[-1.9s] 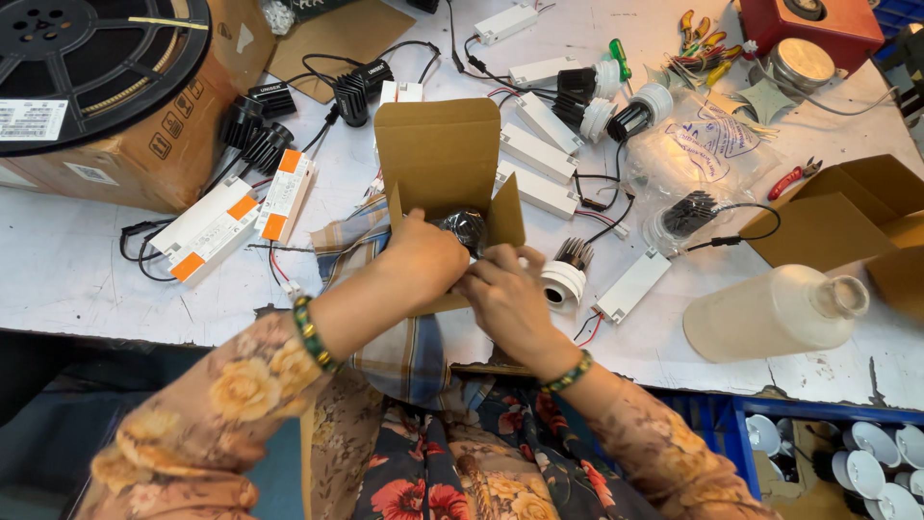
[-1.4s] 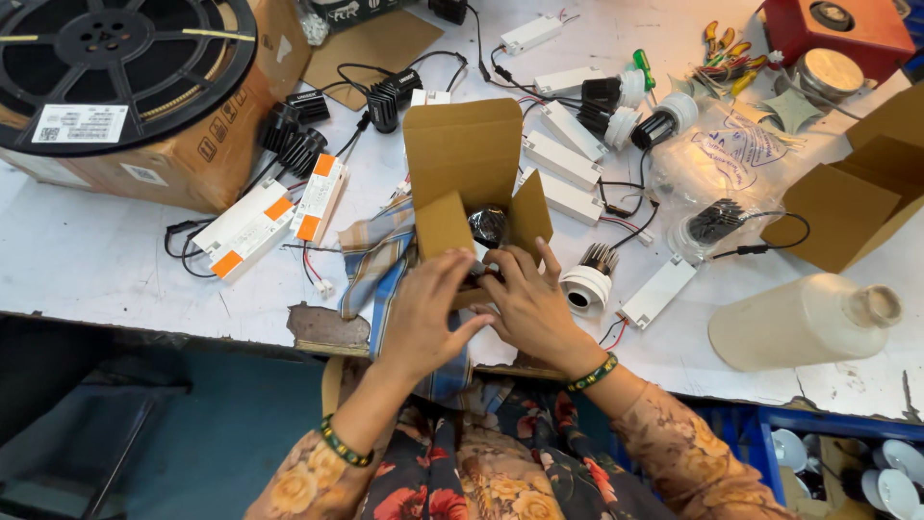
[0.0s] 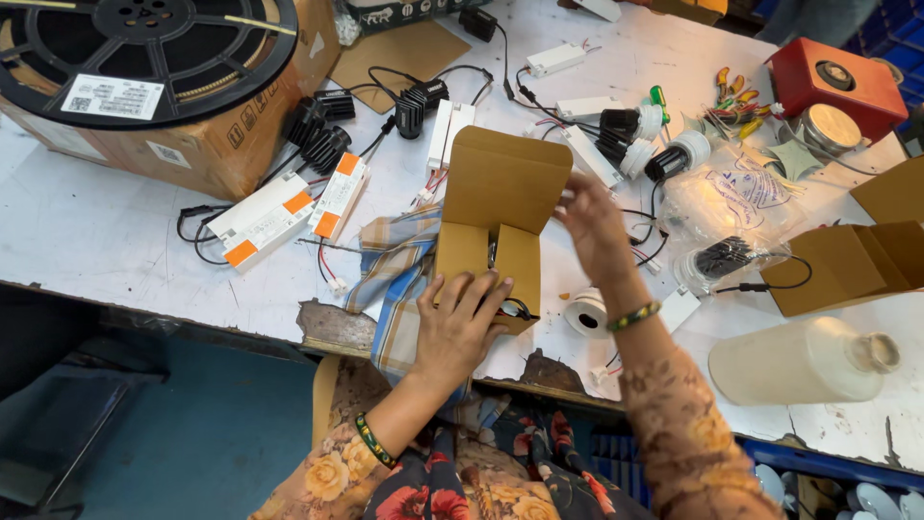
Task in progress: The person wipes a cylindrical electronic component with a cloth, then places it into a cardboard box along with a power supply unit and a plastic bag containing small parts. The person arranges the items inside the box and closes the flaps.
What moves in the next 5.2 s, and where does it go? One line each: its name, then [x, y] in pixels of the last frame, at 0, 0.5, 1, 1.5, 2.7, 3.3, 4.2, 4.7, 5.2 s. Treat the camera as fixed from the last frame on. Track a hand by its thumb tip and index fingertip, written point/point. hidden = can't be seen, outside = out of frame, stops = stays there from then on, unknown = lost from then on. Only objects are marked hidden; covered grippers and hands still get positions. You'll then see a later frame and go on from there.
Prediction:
small brown cardboard box: [488, 270] [491, 272] [493, 264] [496, 261] [490, 269] [490, 270] [497, 258] [501, 252] [512, 243]
white and orange power supply with wires: [494, 266] [494, 266] [494, 266] [494, 266] [494, 266] [493, 277] [486, 241] [496, 253] [518, 254]
cylindrical spotlight in clear plastic bag: [506, 246] [506, 246] [506, 246] [506, 246] [506, 246] [510, 260] [497, 271] [502, 266] [508, 260]
left hand: [503, 331]/[507, 282] [502, 329]/[509, 281] [505, 327]/[510, 281] [509, 332]/[516, 286] [394, 272]/[384, 242] [461, 255]/[472, 244] [457, 254]/[449, 227] [456, 258]/[461, 222] [462, 260]/[476, 232]
right hand: [570, 205]/[556, 181] [536, 239]/[526, 214] [523, 215]/[520, 200] [546, 204]/[588, 157] [544, 274]/[536, 240] [526, 269]/[517, 238] [538, 262]/[520, 234] [513, 289]/[493, 231] [516, 239]/[501, 226]

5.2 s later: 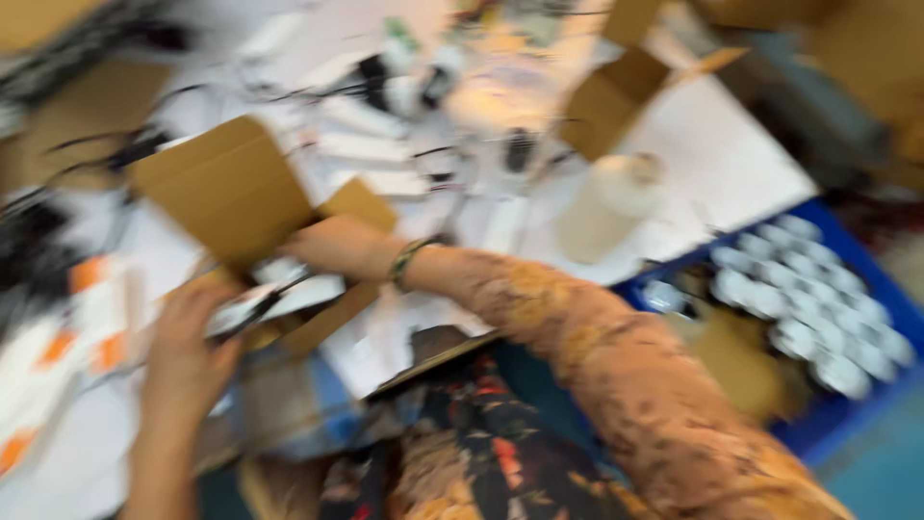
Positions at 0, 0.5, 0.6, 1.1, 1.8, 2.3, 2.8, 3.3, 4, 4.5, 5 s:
small brown cardboard box: [282, 282] [248, 318] [247, 321] [250, 327] [250, 327] [250, 327] [250, 327] [250, 327] [281, 299] [298, 287] [291, 260]
white and orange power supply with wires: [277, 300] [259, 321] [271, 320] [250, 330] [254, 333] [261, 333] [258, 316] [248, 297] [269, 303] [277, 304] [271, 276]
cylindrical spotlight in clear plastic bag: [230, 341] [199, 349] [199, 349] [199, 349] [199, 349] [199, 349] [199, 349] [199, 349] [221, 330] [238, 307] [237, 300]
left hand: [240, 333]/[230, 298] [245, 332]/[229, 303] [266, 319]/[248, 296] [237, 328]/[220, 296] [242, 319]/[215, 318] [260, 318]/[229, 305] [264, 334]/[228, 337] [263, 340]/[238, 339] [278, 353]/[262, 337] [286, 343]/[248, 310] [284, 343]/[267, 331]
right hand: [303, 262]/[280, 258] [317, 287]/[314, 276] [330, 305]/[326, 294] [343, 303]/[323, 277] [302, 315]/[303, 307] [327, 306]/[321, 293] [324, 308]/[312, 299] [330, 320]/[327, 312] [324, 322]/[289, 273] [325, 318]/[284, 269] [410, 346]/[404, 332]

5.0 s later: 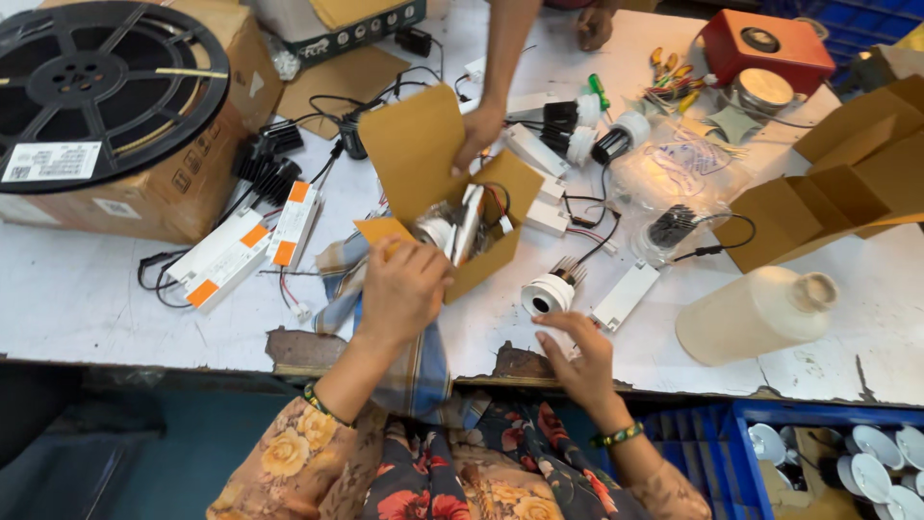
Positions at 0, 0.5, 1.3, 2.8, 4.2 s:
small brown cardboard box: [459, 228] [569, 13] stops
left hand: [450, 279]/[446, 262] [453, 269]/[451, 247] [390, 303]/[380, 282] [387, 301]/[378, 291] [383, 300]/[377, 296]
right hand: [539, 334]/[540, 319] [537, 354]/[535, 345] [464, 314]/[467, 299] [470, 321]/[470, 313] [470, 316]/[472, 310]

